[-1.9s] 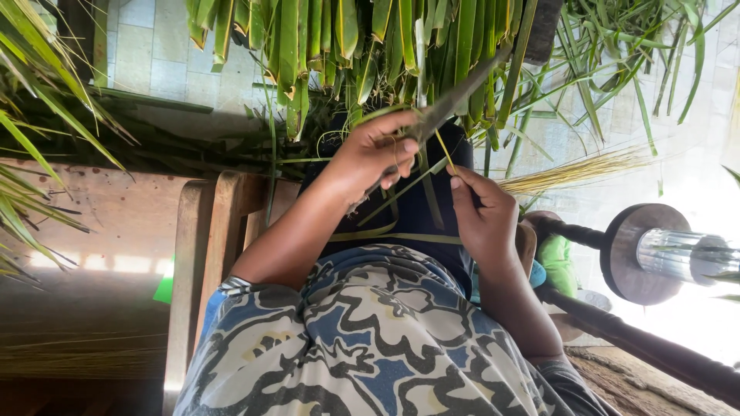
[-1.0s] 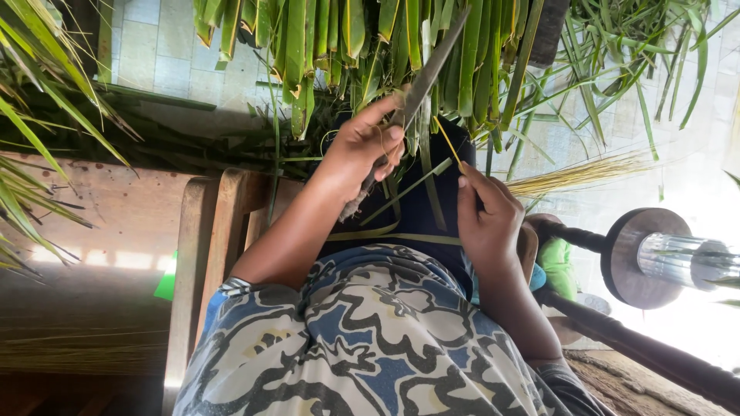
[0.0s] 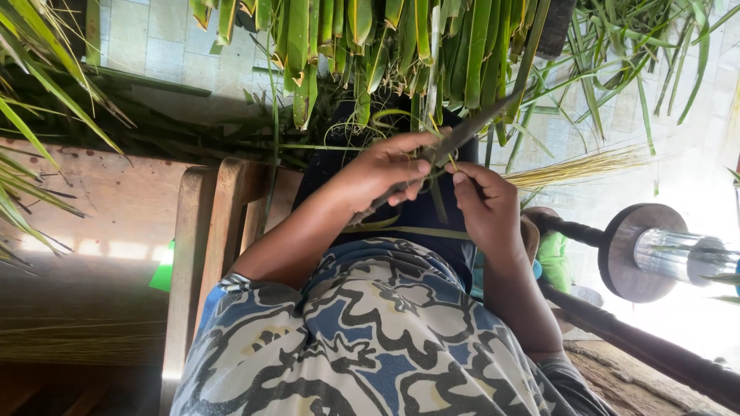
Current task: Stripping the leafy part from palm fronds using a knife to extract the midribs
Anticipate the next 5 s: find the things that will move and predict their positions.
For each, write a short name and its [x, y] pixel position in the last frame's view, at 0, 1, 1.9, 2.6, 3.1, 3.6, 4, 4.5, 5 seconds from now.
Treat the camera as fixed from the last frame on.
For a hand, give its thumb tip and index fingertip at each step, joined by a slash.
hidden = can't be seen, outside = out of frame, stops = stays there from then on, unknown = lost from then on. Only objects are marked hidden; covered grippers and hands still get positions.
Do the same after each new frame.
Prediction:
long-bladed knife: [437, 153] [449, 161] [434, 140] [433, 143] [451, 169] [425, 131] [452, 173] [414, 117] [444, 150]
thin yellow palm midrib: [451, 159] [455, 141] [454, 149] [452, 156] [453, 147] [451, 146] [449, 146] [457, 146] [462, 159]
left hand: [423, 170]/[440, 138] [429, 180]/[444, 155] [424, 161]/[440, 123] [420, 164]/[436, 125] [435, 184]/[455, 146] [417, 154]/[431, 113] [436, 187]/[459, 153] [401, 144]/[416, 99] [427, 173]/[446, 131]
right hand: [459, 173]/[448, 166] [472, 166]/[467, 150] [468, 171]/[463, 155] [465, 179]/[461, 163] [465, 172]/[463, 161] [463, 173]/[457, 161] [467, 177]/[457, 165] [468, 177]/[463, 167] [470, 174]/[469, 159]

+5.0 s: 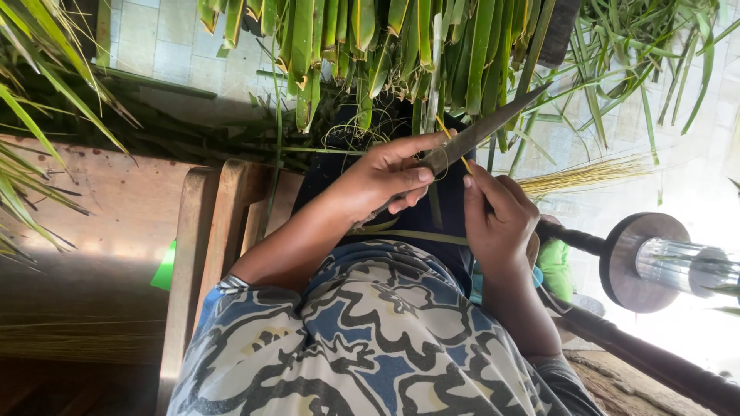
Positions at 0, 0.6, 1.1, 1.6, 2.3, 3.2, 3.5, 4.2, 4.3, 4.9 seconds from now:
long-bladed knife: [446, 154] [439, 155] [414, 142] [434, 156] [446, 163] [412, 101] [432, 132] [385, 87] [391, 91] [397, 96]
thin yellow palm midrib: [465, 163] [461, 160] [445, 152] [563, 103] [442, 95] [437, 133] [436, 112] [436, 109] [441, 113] [440, 122]
left hand: [429, 176]/[448, 135] [420, 173]/[438, 127] [404, 165]/[417, 130] [422, 172]/[431, 144] [429, 179]/[446, 145] [398, 123]/[411, 81] [413, 149]/[433, 111] [376, 113]/[388, 65] [381, 120]/[394, 70] [386, 122]/[397, 78]
right hand: [472, 178]/[472, 163] [471, 177]/[470, 162] [474, 158]/[465, 150] [471, 134]/[486, 131] [450, 172]/[455, 166] [474, 221]/[481, 221] [473, 219]/[481, 220] [552, 236]/[549, 238] [560, 238]/[558, 239] [534, 241]/[530, 235]

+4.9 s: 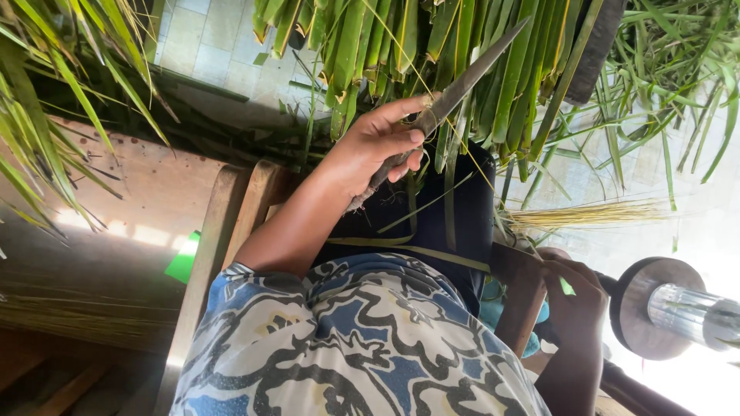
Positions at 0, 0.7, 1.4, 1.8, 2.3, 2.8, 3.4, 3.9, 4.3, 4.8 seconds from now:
long-bladed knife: [432, 118] [394, 90] [465, 153] [461, 132] [440, 116] [432, 111] [324, 42] [495, 212] [494, 198] [512, 220]
thin yellow palm midrib: [465, 147] [463, 138] [487, 126] [476, 146] [466, 143] [466, 146] [473, 172] [543, 203] [525, 197] [518, 193]
left hand: [420, 141]/[434, 102] [392, 112]/[397, 66] [452, 166]/[470, 126] [453, 147]/[466, 106] [436, 129]/[448, 88] [425, 124]/[437, 84] [329, 44]/[321, 7] [481, 219]/[505, 188] [482, 208]/[504, 176] [496, 230]/[523, 198]
right hand: [548, 272]/[544, 265] [611, 285]/[605, 283] [562, 268]/[555, 265] [564, 271]/[557, 267] [572, 276]/[567, 270] [575, 276]/[571, 269] [626, 286]/[617, 283] [552, 212]/[568, 223] [542, 219]/[549, 218] [525, 212]/[531, 220]

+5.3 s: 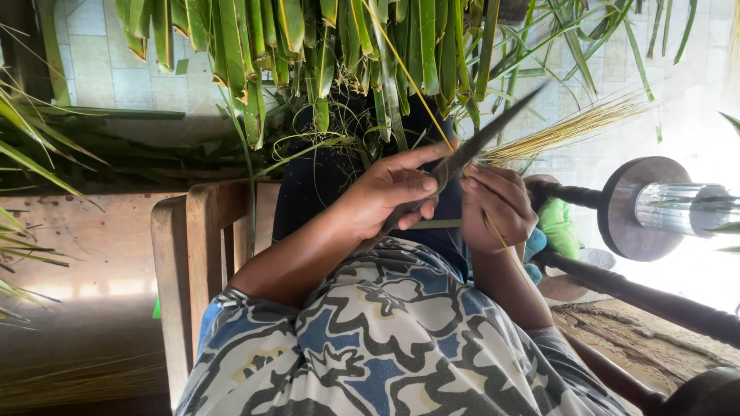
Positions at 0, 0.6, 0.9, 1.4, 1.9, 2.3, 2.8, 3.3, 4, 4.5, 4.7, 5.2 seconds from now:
long-bladed knife: [446, 170] [397, 112] [364, 100] [421, 144] [446, 165] [454, 170] [441, 158] [444, 164] [417, 137] [419, 153] [399, 124] [356, 98]
thin yellow palm midrib: [444, 136] [471, 178] [488, 141] [481, 125] [462, 146] [450, 146] [462, 152] [450, 134] [436, 131] [422, 117] [437, 150] [433, 151]
left hand: [432, 184]/[449, 141] [389, 132]/[394, 90] [366, 120]/[368, 74] [415, 166]/[429, 129] [436, 180]/[446, 141] [443, 193]/[455, 149] [429, 181]/[444, 138] [433, 184]/[451, 137] [415, 159]/[420, 111] [412, 169]/[423, 121] [395, 145]/[401, 102] [362, 119]/[357, 76]
right hand: [459, 172]/[465, 184] [479, 206]/[491, 209] [511, 204]/[529, 209] [501, 174]/[507, 165] [480, 180]/[492, 174] [465, 174]/[475, 171] [483, 182]/[490, 176] [480, 188]/[489, 182] [458, 217]/[453, 208] [454, 163]/[450, 157] [457, 170]/[454, 169] [465, 187]/[465, 184]

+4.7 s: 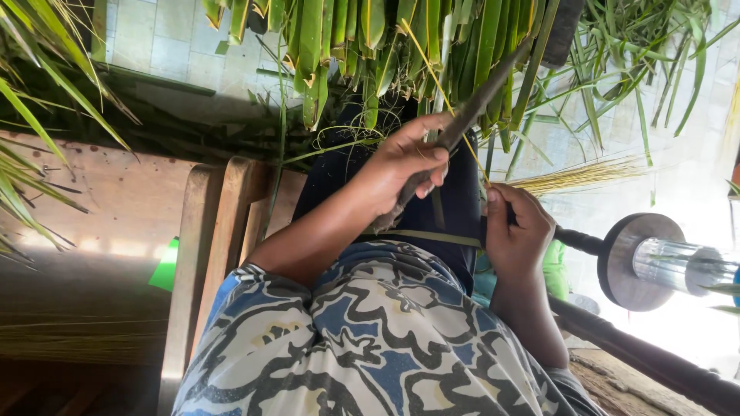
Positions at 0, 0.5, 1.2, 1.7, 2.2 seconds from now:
long-bladed knife: [449, 136] [416, 104] [451, 149] [429, 134] [421, 155]
thin yellow palm midrib: [479, 166] [473, 167] [485, 174] [496, 182] [466, 138]
left hand: [442, 154]/[454, 116] [418, 125]/[421, 85] [442, 165]/[454, 121] [426, 151]/[430, 108] [425, 166]/[428, 167]
right hand: [494, 188]/[491, 187] [499, 206]/[499, 202] [496, 193]/[491, 188] [507, 194]/[500, 182] [503, 117]/[499, 123]

